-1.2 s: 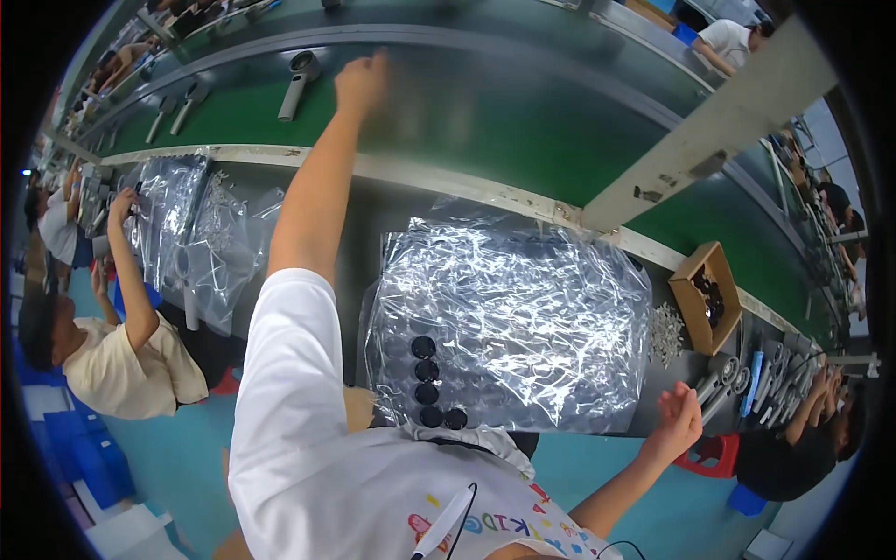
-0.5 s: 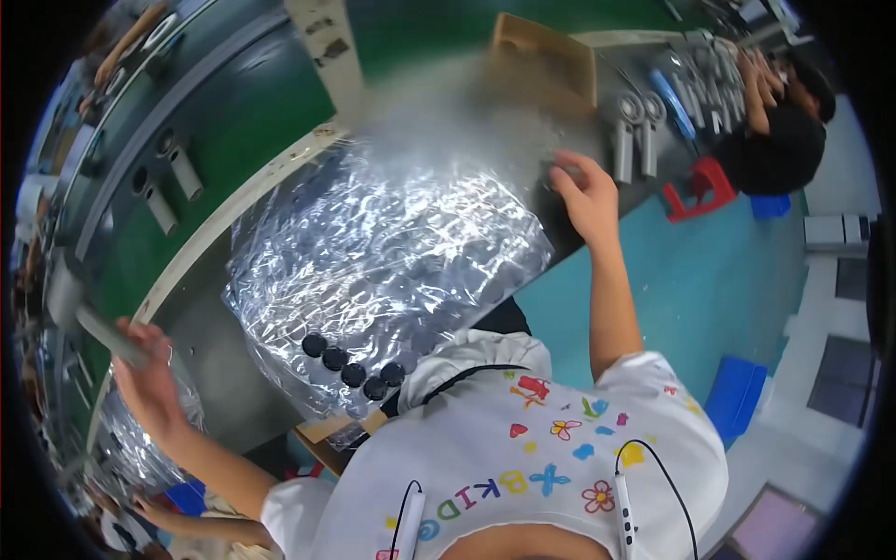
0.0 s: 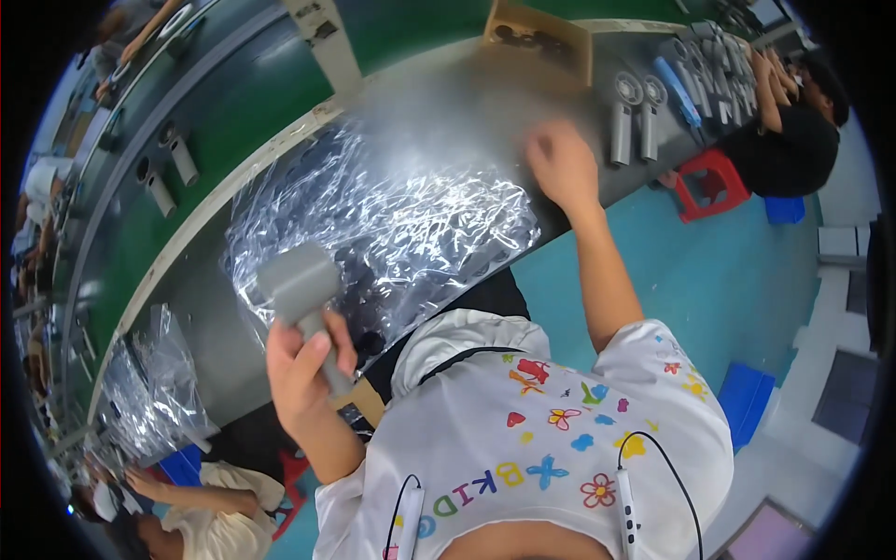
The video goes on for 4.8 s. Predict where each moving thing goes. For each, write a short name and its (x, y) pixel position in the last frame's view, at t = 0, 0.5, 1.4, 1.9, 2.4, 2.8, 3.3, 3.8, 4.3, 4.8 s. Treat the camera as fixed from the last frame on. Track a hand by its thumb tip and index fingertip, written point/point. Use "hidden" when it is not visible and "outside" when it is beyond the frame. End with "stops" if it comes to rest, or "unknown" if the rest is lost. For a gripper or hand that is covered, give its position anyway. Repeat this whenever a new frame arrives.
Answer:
grey handheld fan body: (308, 305) (352, 259) (341, 291) (313, 322) (278, 350) (281, 349) (309, 318) (329, 294) stops
black round cap: (300, 304) (300, 304) (300, 304) (294, 286) (286, 263) (280, 241) hidden hidden hidden hidden
left hand: (321, 336)/(320, 289) (377, 270)/(327, 235) (374, 287)/(299, 260) (332, 321)/(281, 299) (290, 346)/(266, 339) (294, 343)/(263, 341) (321, 321)/(275, 292) (351, 290)/(293, 248) (343, 291)/(292, 248) (344, 293)/(284, 256)
right hand: (534, 142)/(541, 134) (499, 156)/(495, 138) (366, 260)/(350, 252) (341, 300)/(294, 301) (310, 313)/(309, 303) (279, 225)/(264, 240) (332, 239)/(305, 213) (331, 234)/(303, 214) (335, 243)/(307, 227) (345, 256)/(319, 250)

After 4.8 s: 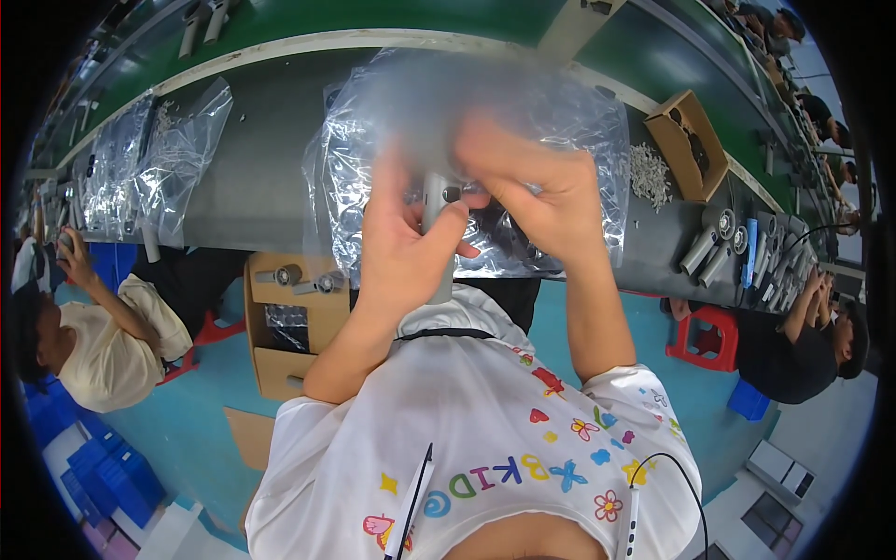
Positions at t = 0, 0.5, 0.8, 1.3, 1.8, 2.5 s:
grey handheld fan body: (445, 190) (461, 231) (498, 293) (470, 357) (454, 361) hidden
black round cap: hidden hidden (512, 288) (478, 364) (461, 364) hidden
left hand: (460, 202)/(421, 128) (474, 218)/(450, 166) (504, 292)/(467, 225) (471, 369)/(454, 327) (456, 369)/(445, 341) (492, 261)/(471, 238)
right hand: (485, 172)/(470, 149) (515, 229)/(493, 199) (520, 282)/(531, 206) (477, 379)/(475, 321) (466, 378)/(461, 334) (469, 296)/(466, 302)

